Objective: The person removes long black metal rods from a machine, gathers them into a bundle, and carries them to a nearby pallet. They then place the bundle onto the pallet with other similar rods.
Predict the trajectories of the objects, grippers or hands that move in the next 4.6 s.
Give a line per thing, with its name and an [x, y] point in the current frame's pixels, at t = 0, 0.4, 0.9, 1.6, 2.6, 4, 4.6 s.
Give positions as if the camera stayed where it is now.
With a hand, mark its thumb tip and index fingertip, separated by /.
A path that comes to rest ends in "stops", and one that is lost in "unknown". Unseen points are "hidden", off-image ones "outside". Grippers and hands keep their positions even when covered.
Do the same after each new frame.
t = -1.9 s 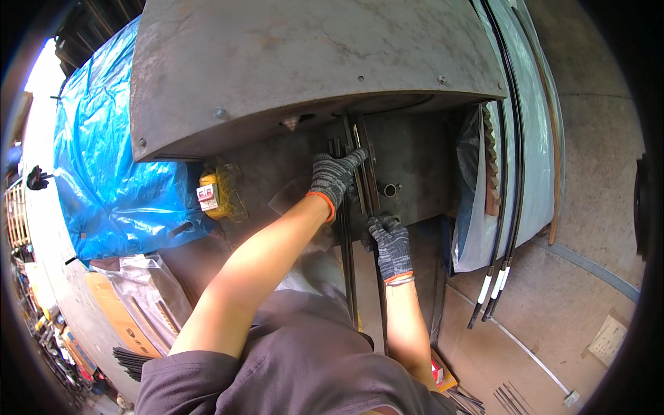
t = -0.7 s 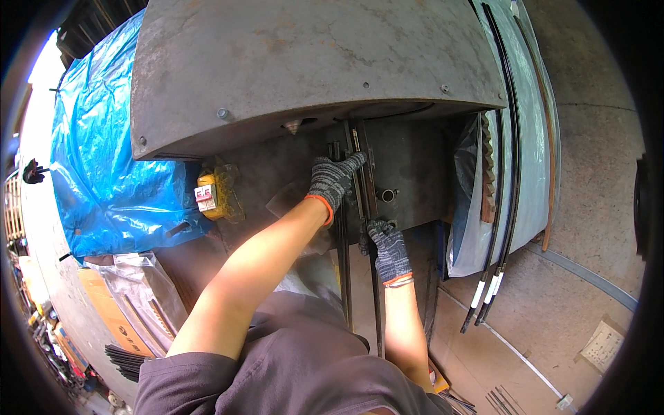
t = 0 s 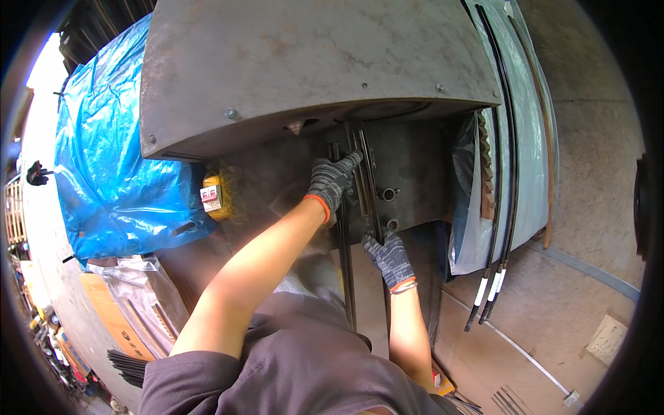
left hand: [357, 154]/[348, 168] [342, 150]/[344, 165] [367, 160]/[359, 169] [364, 158]/[351, 169] [364, 158]/[354, 168] [363, 159]/[349, 165] [352, 149]/[350, 168]
right hand: [365, 237]/[365, 238] [359, 258]/[356, 260] [369, 237]/[369, 243] [367, 232]/[365, 230] [367, 224]/[367, 226] [366, 223]/[366, 225] [356, 253]/[352, 248]

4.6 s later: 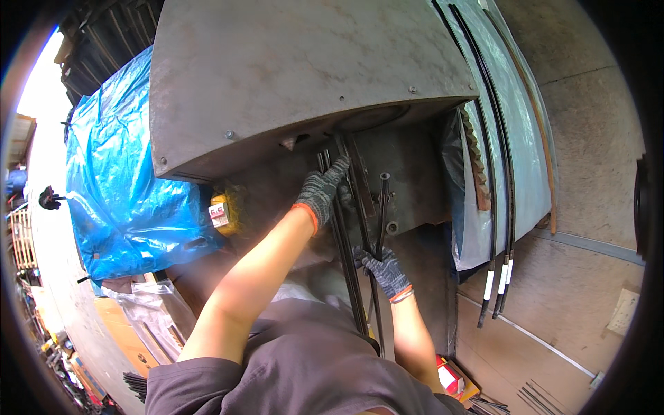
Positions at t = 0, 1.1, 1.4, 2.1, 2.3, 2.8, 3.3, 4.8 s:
bundle of long black metal rods: [353, 244] [378, 241] [379, 240] [379, 237] [378, 237] [380, 237] [381, 236] [370, 246]
left hand: [345, 159]/[345, 177] [353, 167]/[336, 176] [355, 167]/[335, 174] [354, 165]/[340, 175] [353, 165]/[340, 175] [353, 164]/[339, 176] [354, 165]/[334, 173] [363, 151]/[353, 157]
right hand: [360, 258]/[356, 254] [371, 237]/[372, 238] [371, 236]/[372, 236] [369, 231]/[372, 230] [369, 231]/[371, 231] [371, 230]/[371, 228] [370, 229]/[371, 227] [364, 260]/[362, 259]

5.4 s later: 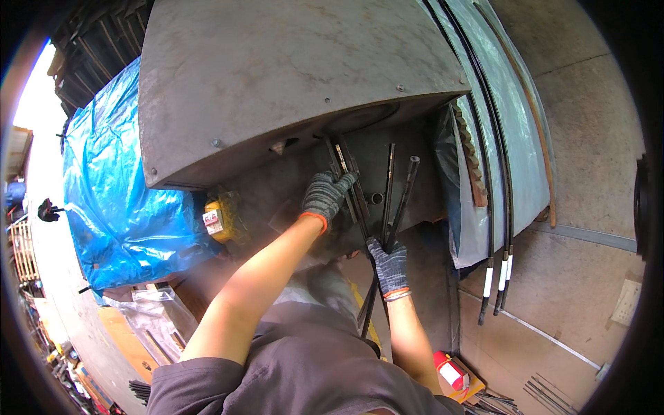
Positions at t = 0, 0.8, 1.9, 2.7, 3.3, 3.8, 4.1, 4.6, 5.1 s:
bundle of long black metal rods: [381, 244] [380, 242] [378, 237] [378, 237] [379, 238] [379, 236] [378, 237] [377, 251] [358, 257]
left hand: [354, 176]/[342, 187] [353, 174]/[345, 185] [351, 171]/[344, 183] [350, 172]/[344, 181] [350, 171]/[344, 181] [350, 170]/[344, 182] [351, 170]/[341, 182] [351, 188]/[345, 175] [361, 233]/[369, 209]
right hand: [369, 241]/[371, 246] [368, 238]/[370, 239] [365, 234]/[368, 231] [366, 231]/[369, 229] [366, 232]/[370, 227] [364, 234]/[370, 231] [363, 234]/[370, 230] [365, 258]/[370, 253] [350, 285]/[342, 276]

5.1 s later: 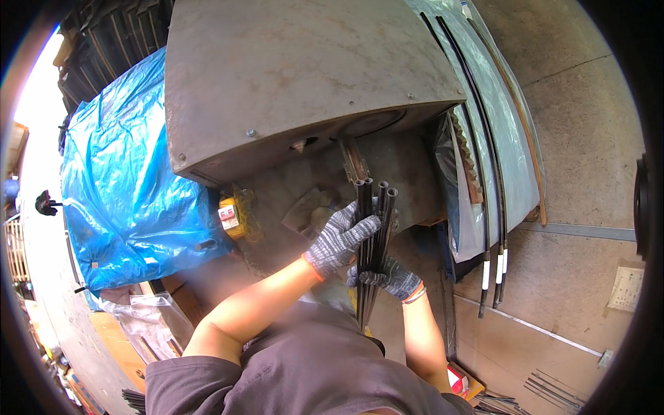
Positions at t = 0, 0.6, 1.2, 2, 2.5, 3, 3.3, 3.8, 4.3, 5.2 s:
bundle of long black metal rods: [371, 249] [348, 243] [342, 235] [326, 253] [325, 251] [329, 251] [330, 253] [331, 251] [334, 249] [335, 246]
left hand: [378, 222]/[383, 203] [353, 193]/[357, 191] [341, 164]/[346, 165] [322, 207]/[329, 209] [321, 203]/[328, 205] [323, 202]/[331, 204] [325, 205]/[333, 206] [329, 201]/[332, 205] [328, 194]/[337, 194] [331, 192]/[339, 198]
right hand: [362, 278]/[353, 271] [354, 283]/[343, 279] [349, 270]/[339, 277] [335, 279]/[327, 288] [335, 274]/[326, 286] [341, 289]/[332, 298] [340, 286]/[334, 297] [341, 282]/[336, 294] [345, 295]/[342, 302] [346, 292]/[344, 300]

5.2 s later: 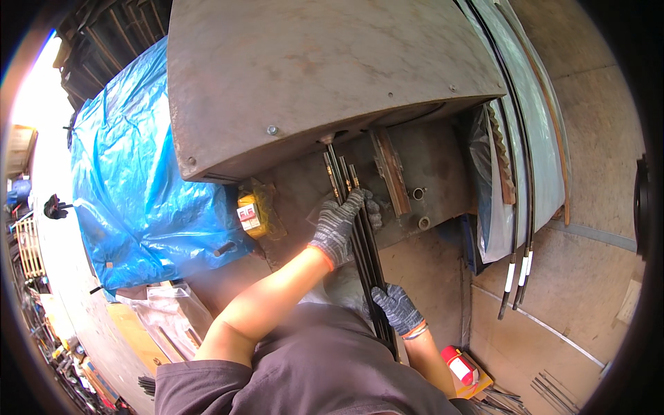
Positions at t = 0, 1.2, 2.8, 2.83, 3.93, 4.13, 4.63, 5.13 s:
bundle of long black metal rods: [364, 247] [368, 248] [407, 245] [407, 245] [412, 243] [416, 247] [417, 240] [416, 239]
left hand: [362, 190]/[370, 195] [363, 180]/[370, 187] [412, 189]/[418, 193] [412, 189]/[418, 192] [412, 178]/[418, 180] [417, 190]/[422, 192] [416, 174]/[422, 177] [413, 172]/[418, 175]
right hand: [373, 293]/[370, 301] [378, 300]/[376, 308] [412, 238]/[412, 230] [412, 236]/[413, 229] [417, 283]/[422, 281] [421, 273]/[427, 273] [420, 255]/[418, 256] [420, 254]/[421, 256]

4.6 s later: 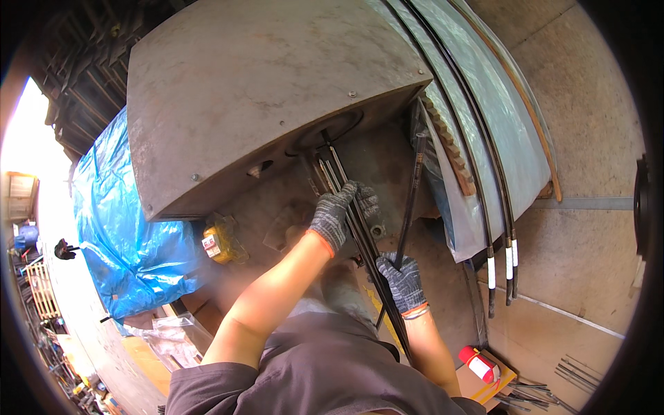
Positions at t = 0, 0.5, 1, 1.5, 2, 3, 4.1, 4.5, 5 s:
bundle of long black metal rods: [368, 249] [367, 249] [366, 252] [376, 257] [378, 256] [380, 258] [393, 259] [390, 261] [386, 260]
left hand: [353, 185]/[362, 187] [352, 184]/[360, 186] [350, 181]/[361, 185] [359, 187]/[369, 195] [352, 173]/[363, 185] [355, 162]/[364, 173] [351, 147]/[359, 157] [349, 147]/[357, 156] [385, 207]/[391, 187]
right hand: [377, 264]/[376, 264] [376, 262]/[378, 265] [379, 286]/[388, 284] [385, 287]/[397, 288] [383, 286]/[384, 283] [383, 304]/[382, 295] [398, 307]/[406, 304] [392, 305]/[398, 303] [392, 321]/[389, 317]

